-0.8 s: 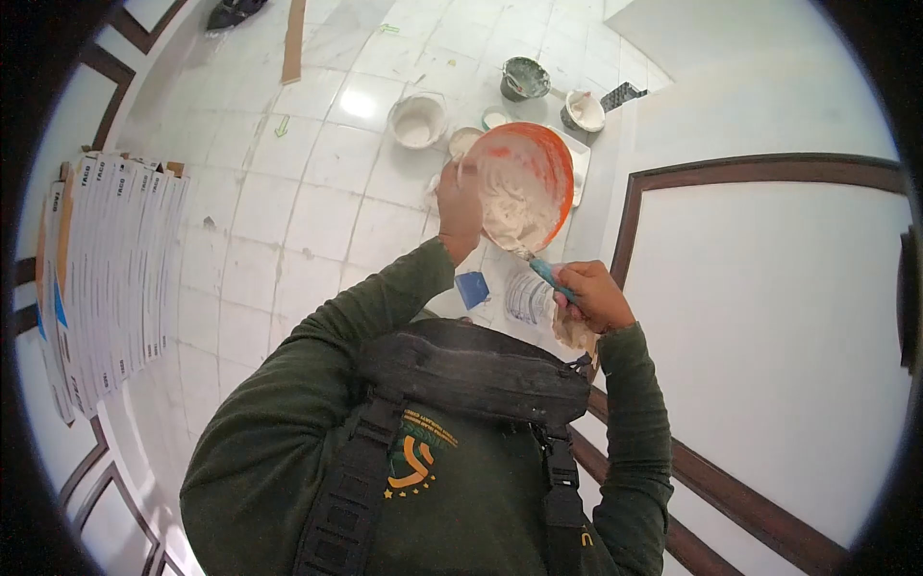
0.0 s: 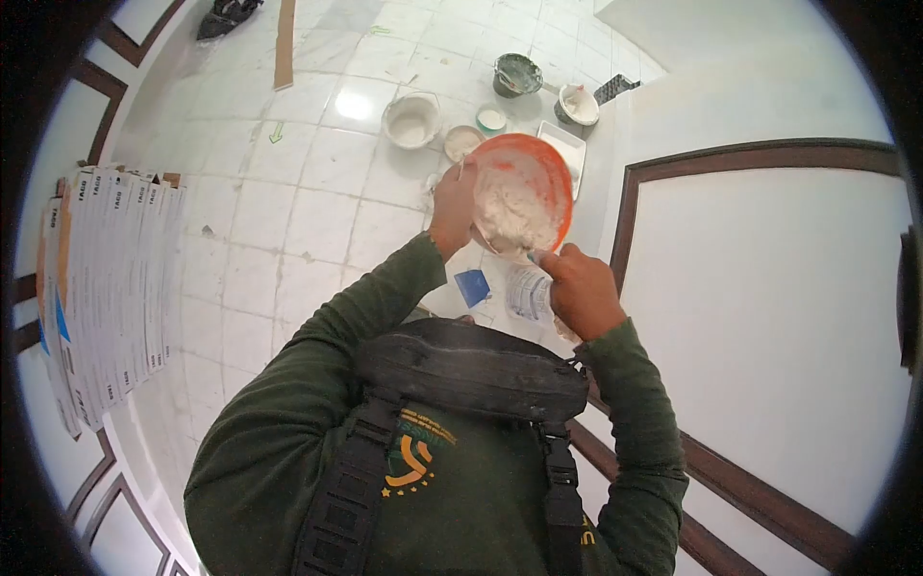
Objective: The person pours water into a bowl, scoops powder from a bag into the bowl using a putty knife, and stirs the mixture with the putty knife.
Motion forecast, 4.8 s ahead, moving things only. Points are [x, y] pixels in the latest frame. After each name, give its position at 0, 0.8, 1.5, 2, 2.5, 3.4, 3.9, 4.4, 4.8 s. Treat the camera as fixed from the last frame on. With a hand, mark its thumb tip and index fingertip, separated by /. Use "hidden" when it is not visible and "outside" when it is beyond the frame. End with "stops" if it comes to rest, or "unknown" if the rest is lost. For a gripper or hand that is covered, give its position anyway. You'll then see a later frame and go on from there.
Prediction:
orange plastic bowl: [518, 194] [530, 172] [525, 194] [529, 210] [529, 208] [527, 185] [523, 204] [521, 204] [514, 207]
putty knife with light blue handle: [531, 255] [554, 235] [554, 253] [562, 218] [549, 248] [549, 236] [559, 239] [521, 235] [546, 259]
left hand: [472, 157]/[488, 163] [475, 138]/[486, 137] [483, 148]/[490, 147] [498, 163]/[506, 164] [495, 166]/[500, 164] [488, 161]/[489, 150] [486, 163]/[497, 165] [479, 162]/[493, 164] [468, 169]/[479, 163]
right hand: [558, 277]/[541, 260] [580, 254]/[569, 239] [580, 263]/[569, 255] [587, 246]/[578, 239] [571, 263]/[562, 251] [571, 247]/[565, 252] [586, 258]/[574, 249] [542, 250]/[525, 240] [574, 268]/[562, 260]

